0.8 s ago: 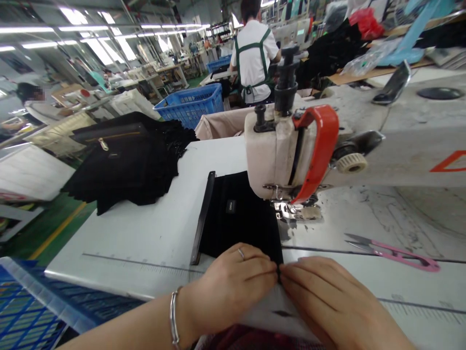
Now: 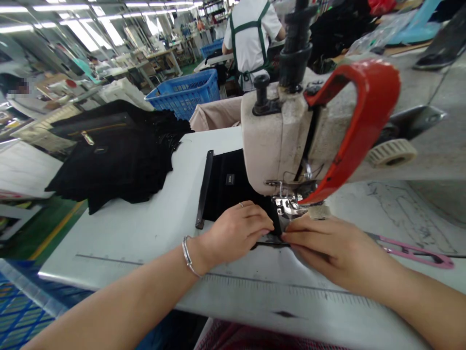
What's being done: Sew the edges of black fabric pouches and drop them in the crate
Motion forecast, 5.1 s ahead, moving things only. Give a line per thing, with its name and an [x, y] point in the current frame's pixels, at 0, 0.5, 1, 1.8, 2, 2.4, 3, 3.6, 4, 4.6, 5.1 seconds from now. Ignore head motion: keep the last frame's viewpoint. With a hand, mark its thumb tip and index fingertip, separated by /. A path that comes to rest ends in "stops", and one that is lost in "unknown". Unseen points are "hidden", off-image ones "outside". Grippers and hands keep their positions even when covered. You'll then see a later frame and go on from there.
black fabric pouch with small label: [234, 193] [235, 188] [237, 167] [233, 173] [228, 174] [211, 217] [233, 284] [236, 273] [236, 272] [236, 271] [240, 279]
left hand: [270, 229]/[277, 229] [267, 229]/[276, 227] [263, 202]/[271, 204] [264, 203]/[271, 205] [266, 205]/[272, 204] [234, 220]/[239, 209] [261, 236]/[281, 224] [255, 229]/[271, 226] [263, 234]/[275, 229] [267, 237]/[271, 233] [272, 242]/[281, 234]
right hand: [299, 245]/[282, 242] [296, 247]/[278, 229] [290, 238]/[275, 223] [292, 235]/[277, 225] [294, 235]/[279, 227] [309, 218]/[307, 214] [303, 219]/[305, 221] [298, 262]/[282, 261] unknown

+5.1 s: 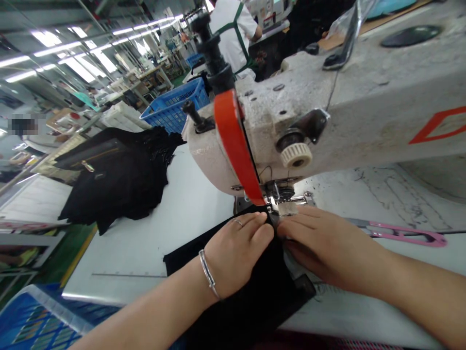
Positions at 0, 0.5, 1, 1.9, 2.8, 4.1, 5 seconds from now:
black fabric pouch with small label: [233, 282] [232, 279] [226, 264] [224, 230] [218, 196] [219, 194] [214, 195]
left hand: [262, 242]/[271, 233] [257, 240]/[270, 229] [304, 343]/[287, 278] [271, 270]/[277, 246] [255, 225]/[261, 217] [262, 209]/[265, 208] [259, 207]/[262, 207]
right hand: [292, 244]/[279, 243] [286, 241]/[271, 236] [310, 287]/[322, 311] [293, 245]/[271, 241] [293, 216]/[287, 209] [283, 221]/[270, 211] [285, 220]/[267, 212]

